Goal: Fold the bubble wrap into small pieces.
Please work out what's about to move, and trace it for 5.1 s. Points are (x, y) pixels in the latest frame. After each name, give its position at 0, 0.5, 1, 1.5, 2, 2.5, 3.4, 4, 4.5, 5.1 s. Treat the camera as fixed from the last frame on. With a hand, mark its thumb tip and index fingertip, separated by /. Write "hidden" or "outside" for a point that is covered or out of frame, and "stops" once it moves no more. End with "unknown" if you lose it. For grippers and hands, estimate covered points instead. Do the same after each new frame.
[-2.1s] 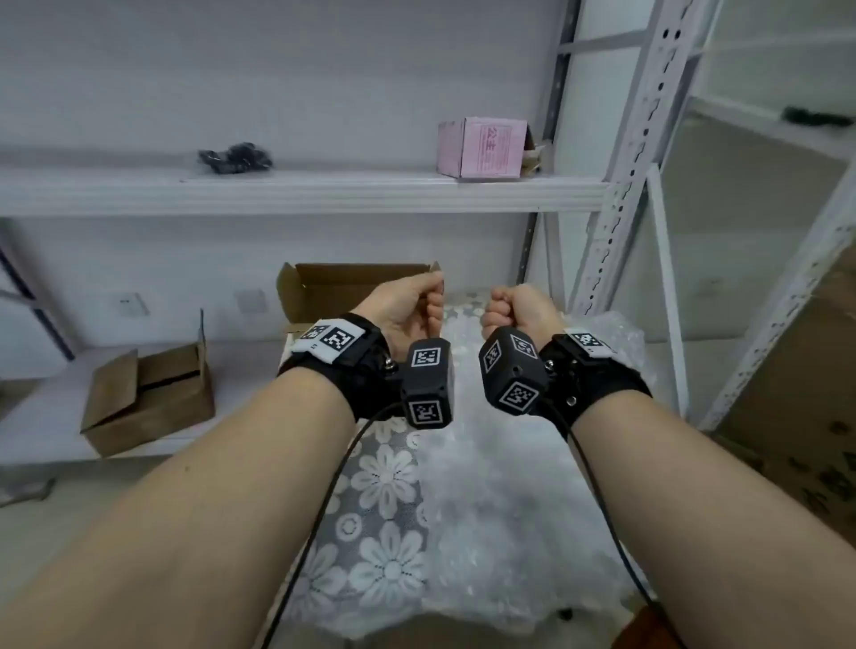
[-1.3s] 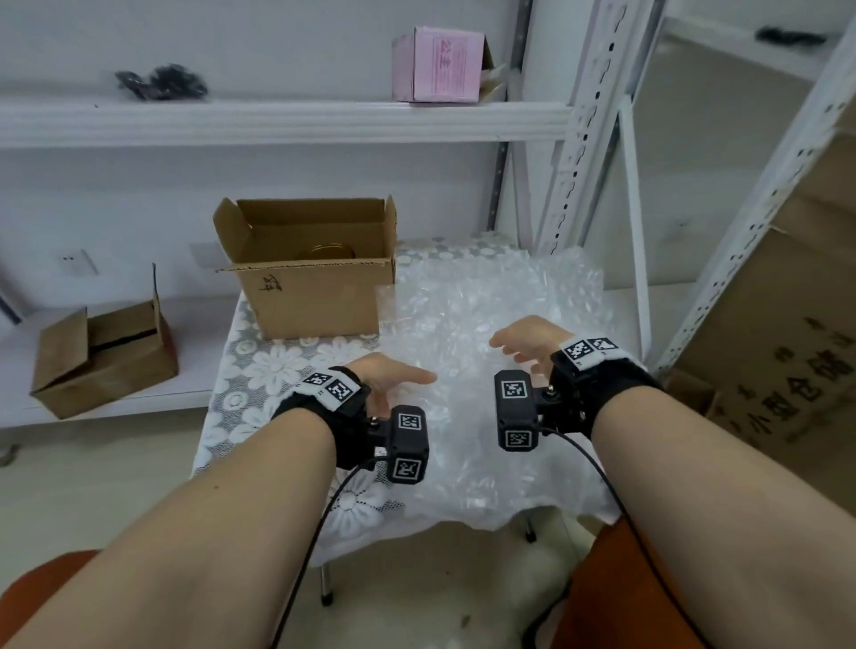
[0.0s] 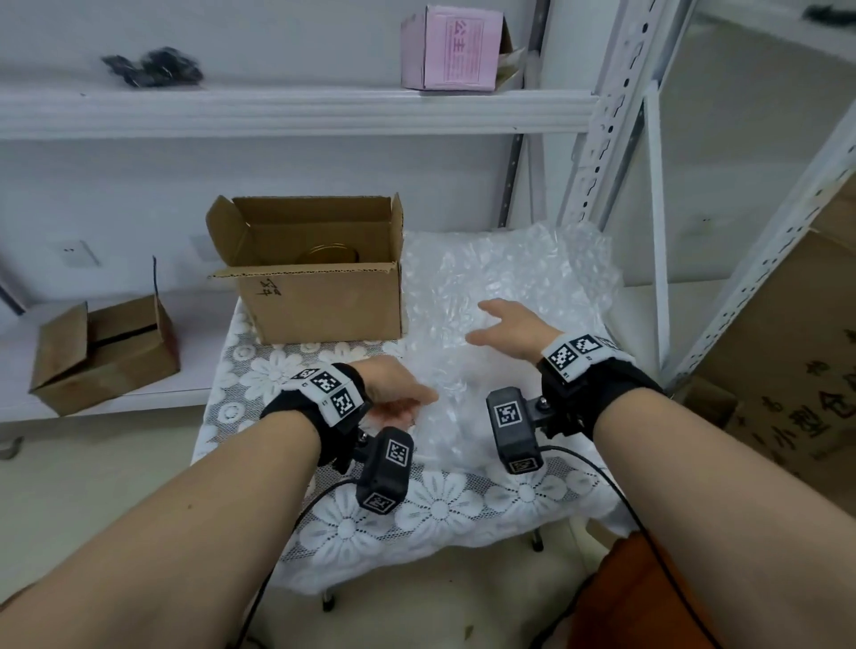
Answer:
clear bubble wrap sheet: (488, 335) (474, 321) (477, 328) (422, 322) (342, 347) (290, 359) (326, 350) (328, 374) (329, 378) (336, 389)
left hand: (436, 398)/(417, 407) (382, 323)/(377, 315) (461, 377)/(460, 361) (373, 369)/(371, 370) (350, 314)/(342, 287) (410, 357)/(414, 356) (319, 386)/(342, 375) (261, 384)/(279, 367) (244, 375)/(242, 373) (346, 375)/(345, 337)
right hand: (467, 334)/(481, 300) (409, 414)/(436, 318) (447, 323)/(436, 325) (383, 372)/(409, 322) (408, 384)/(397, 382) (415, 373)/(405, 369) (385, 401)/(390, 382) (443, 392)/(447, 390) (484, 374)/(478, 379) (479, 364)/(468, 370)

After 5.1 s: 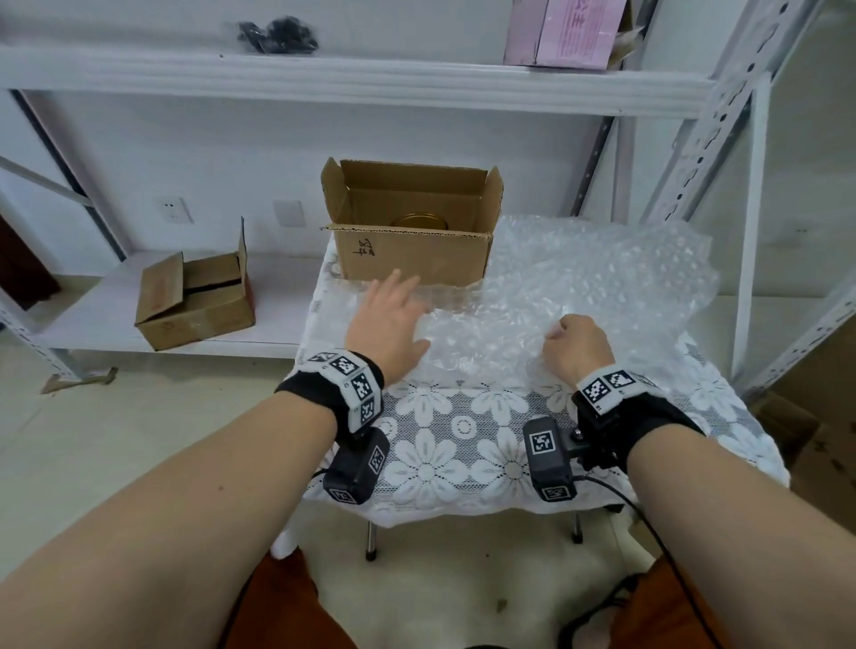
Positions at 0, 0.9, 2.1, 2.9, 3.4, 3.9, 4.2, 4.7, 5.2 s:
clear bubble wrap sheet: (455, 335) (443, 332) (450, 375) (437, 375) (433, 377) (414, 377) (419, 330) (426, 326) (426, 322)
left hand: (435, 335)/(435, 301) (432, 402)/(380, 342) (389, 342)/(401, 310) (432, 365)/(404, 332) (428, 387)/(389, 336) (372, 400)/(399, 333) (374, 340)/(390, 293) (417, 340)/(416, 302) (402, 326)/(414, 332)
right hand: (561, 343)/(548, 347) (471, 392)/(449, 341) (528, 359)/(526, 360) (446, 378)/(452, 346) (454, 377)/(461, 345) (414, 416)/(422, 347) (452, 371)/(431, 315) (469, 371)/(445, 300) (496, 357)/(478, 297)

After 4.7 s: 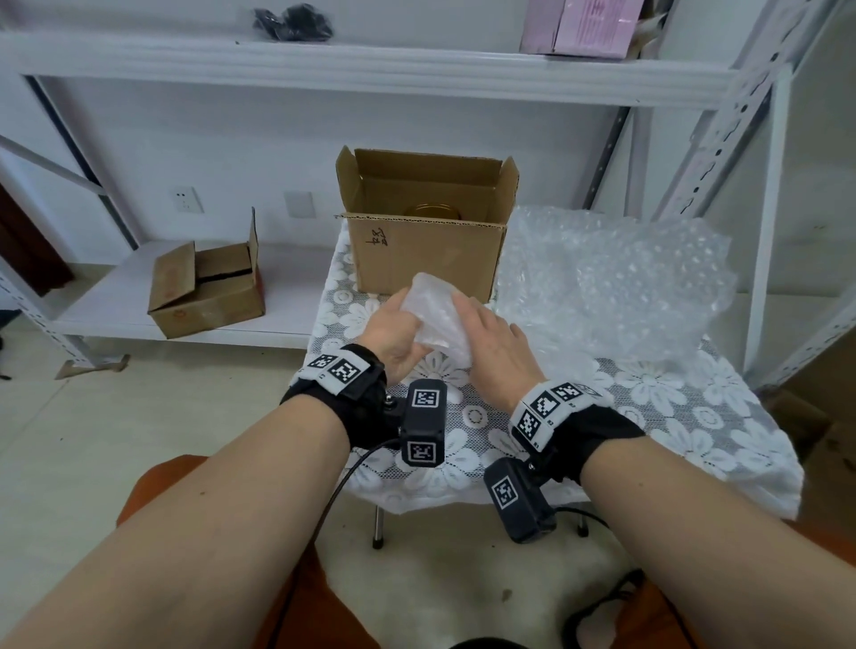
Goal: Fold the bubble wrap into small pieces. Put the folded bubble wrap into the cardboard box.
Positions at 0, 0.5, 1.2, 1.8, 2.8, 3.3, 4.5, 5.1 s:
clear bubble wrap sheet: (439, 316) (438, 312) (471, 297) (479, 279) (435, 289) (448, 301) (394, 183) (396, 182)
left hand: (430, 329)/(428, 292) (415, 315)/(426, 322) (444, 344)/(445, 320) (452, 233)/(456, 280) (437, 314)/(424, 318) (441, 269)/(433, 286) (382, 176)/(365, 164) (376, 174)/(357, 173)
right hand: (480, 361)/(458, 290) (507, 348)/(491, 288) (505, 327)/(495, 315) (512, 303)/(509, 288) (492, 303)/(496, 287) (445, 295)/(462, 291) (452, 214)/(443, 230) (433, 211)/(446, 214)

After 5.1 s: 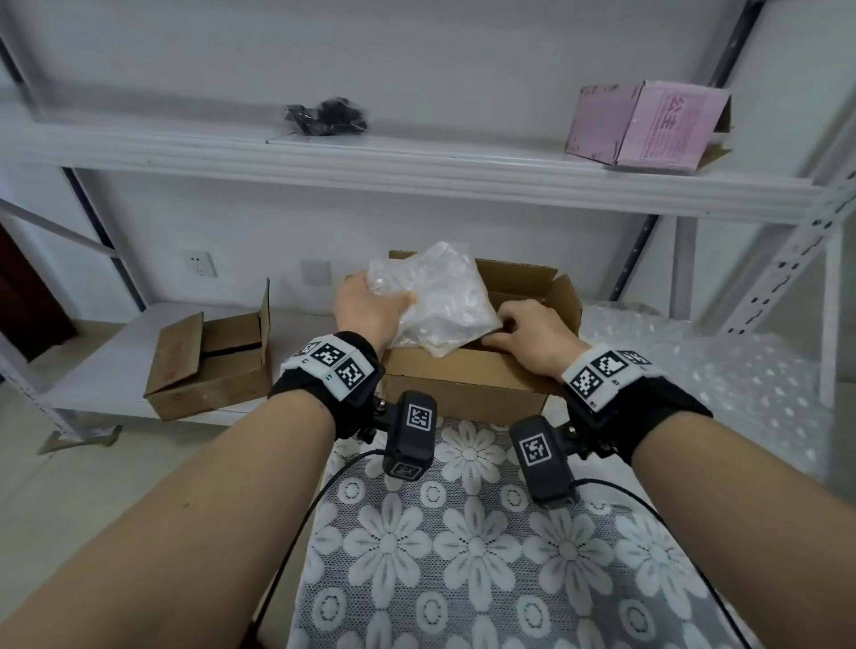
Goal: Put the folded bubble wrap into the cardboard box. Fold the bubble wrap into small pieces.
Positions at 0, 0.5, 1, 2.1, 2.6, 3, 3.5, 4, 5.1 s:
clear bubble wrap sheet: (435, 297) (442, 285) (439, 332) hidden hidden hidden hidden hidden hidden
clear bubble wrap sheet: (716, 391) (716, 391) (716, 391) (716, 391) (716, 391) (716, 391) (716, 391) (676, 416) (616, 362)
amber glass cup: hidden (543, 285) (494, 281) (458, 328) stops
left hand: (412, 289)/(390, 285) (396, 281)/(386, 266) (438, 299)/(418, 320) (423, 324)/(427, 315) (501, 305)/(506, 314) (592, 418)/(582, 425) (599, 479)/(590, 484) (608, 492)/(594, 494) (545, 377)/(598, 349)
right hand: (478, 334)/(491, 335) (550, 267)/(569, 276) (503, 281)/(523, 296) (449, 337)/(475, 357) (521, 309)/(506, 314) (595, 421)/(611, 437) (683, 507)/(700, 445) (739, 477)/(746, 456) (714, 406)/(733, 376)

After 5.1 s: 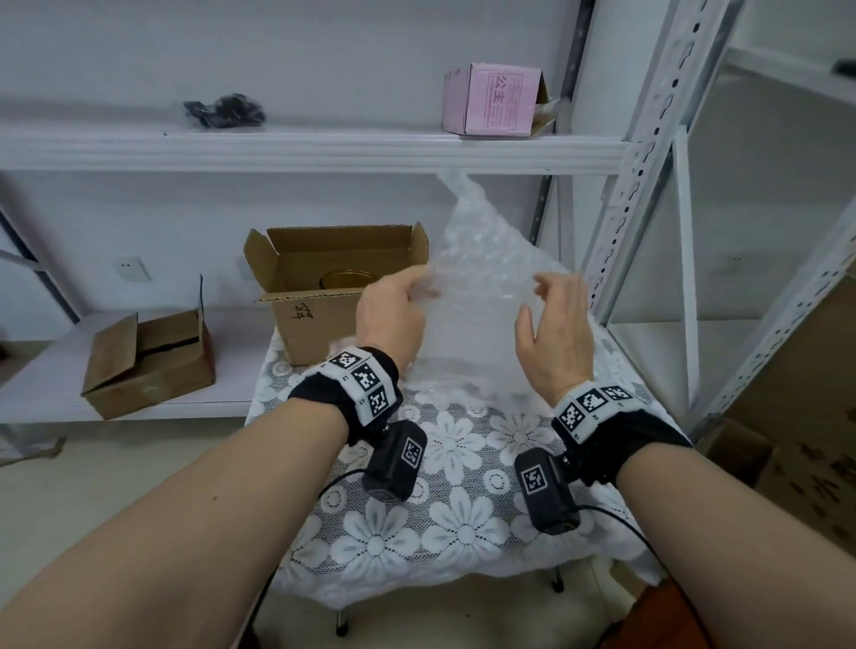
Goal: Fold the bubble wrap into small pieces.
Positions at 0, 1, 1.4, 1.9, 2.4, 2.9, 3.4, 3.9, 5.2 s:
clear bubble wrap sheet: (481, 294) (434, 345) (432, 356) (454, 384) (450, 390) (451, 395) (456, 371) (454, 314) (455, 356)
left hand: (402, 299)/(439, 272) (381, 308)/(395, 295) (354, 395)/(421, 341) (412, 491)/(392, 408) (394, 496)/(356, 425) (377, 409)/(345, 382) (352, 395)/(365, 382) (371, 422)/(381, 424) (375, 445)/(371, 419)
right hand: (527, 305)/(538, 280) (468, 327)/(464, 310) (479, 360)/(464, 349) (490, 443)/(450, 410) (452, 474)/(439, 413) (445, 464)/(436, 457) (479, 428)/(468, 420) (396, 451)/(389, 402) (464, 424)/(476, 425)

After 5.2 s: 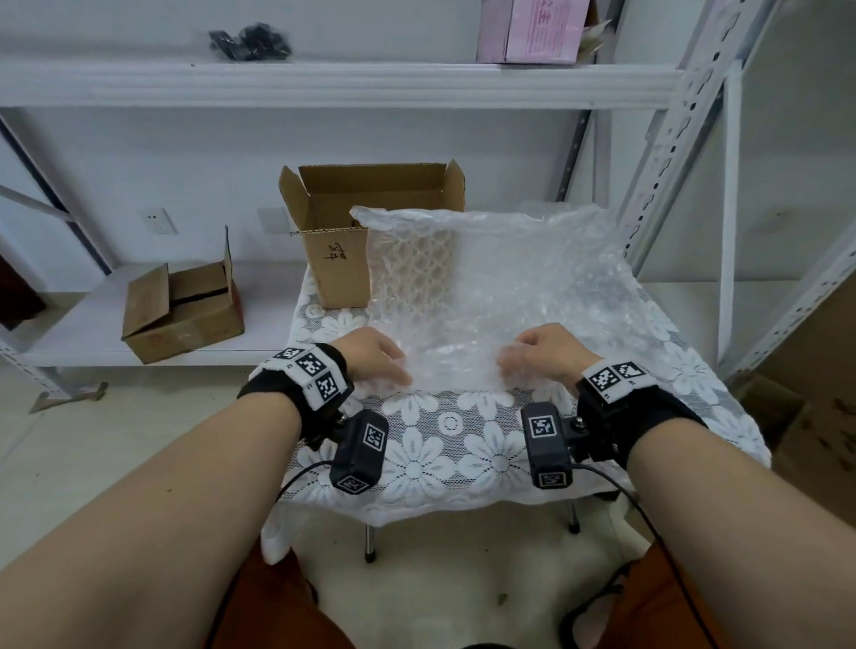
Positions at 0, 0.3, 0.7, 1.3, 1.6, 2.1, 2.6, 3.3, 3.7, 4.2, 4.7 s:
clear bubble wrap sheet: (488, 297) (484, 303) (491, 309) (491, 317) (488, 312) (487, 308) (486, 320) (490, 329) (490, 328) (490, 324) (482, 325)
left hand: (410, 380)/(404, 358) (409, 370)/(400, 359) (410, 367)/(402, 341) (454, 405)/(451, 366) (441, 403)/(444, 357) (414, 368)/(432, 354) (404, 353)/(407, 352) (411, 343)/(417, 328) (415, 389)/(440, 349) (419, 383)/(444, 349) (425, 375)/(432, 349)
right hand: (497, 362)/(508, 365) (509, 348)/(527, 362) (514, 351)/(521, 368) (516, 353)/(521, 354) (449, 377)/(452, 352) (486, 383)/(464, 349) (478, 367)/(495, 371) (483, 360)/(517, 369) (497, 352)/(516, 349) (479, 399)/(482, 368) (495, 374)/(480, 371)

